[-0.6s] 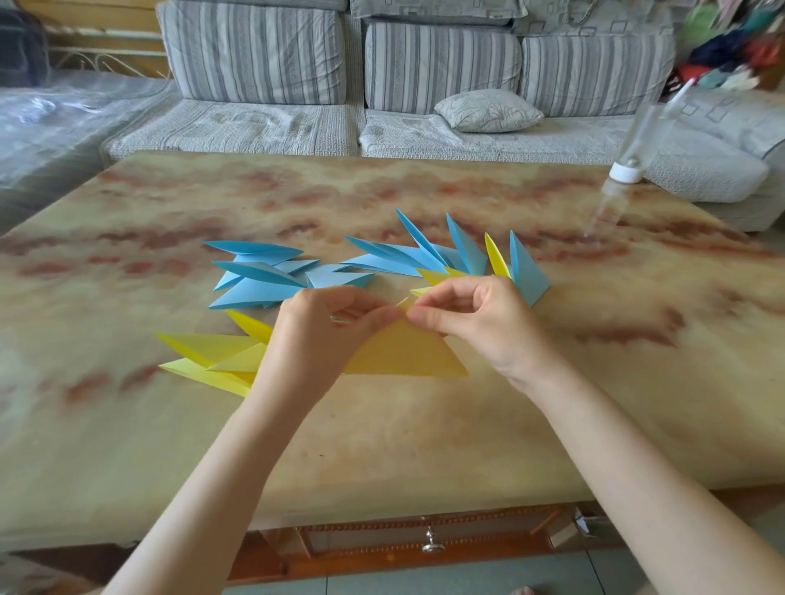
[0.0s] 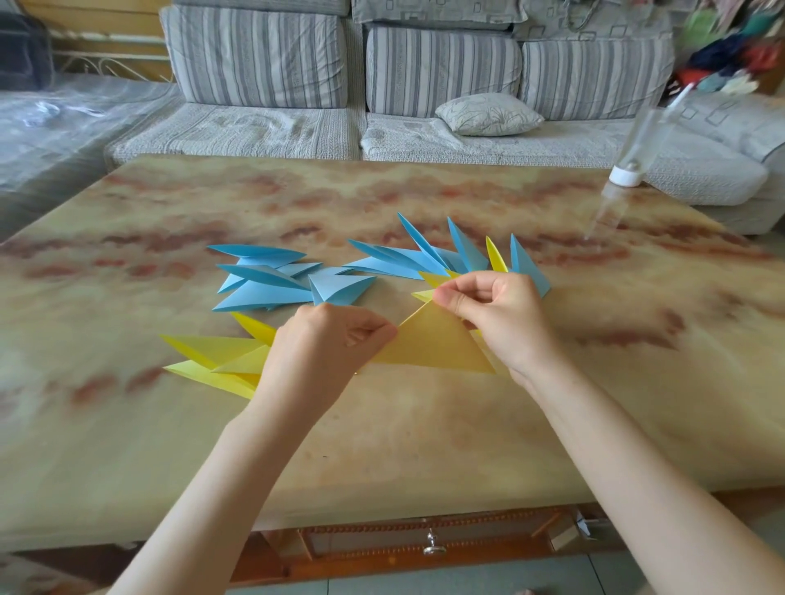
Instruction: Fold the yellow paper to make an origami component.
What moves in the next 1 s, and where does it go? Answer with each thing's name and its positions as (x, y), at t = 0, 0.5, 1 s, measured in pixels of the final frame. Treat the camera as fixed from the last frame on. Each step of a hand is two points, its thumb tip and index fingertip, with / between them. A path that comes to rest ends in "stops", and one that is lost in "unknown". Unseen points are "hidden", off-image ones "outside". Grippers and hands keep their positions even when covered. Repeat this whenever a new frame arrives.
yellow folded paper triangle: (432, 341) (453, 322) (412, 349)
left hand: (393, 326)/(392, 331) (359, 336)/(361, 354) (373, 320)/(378, 335)
right hand: (427, 291)/(433, 293) (459, 276)/(459, 283) (412, 308)/(416, 307)

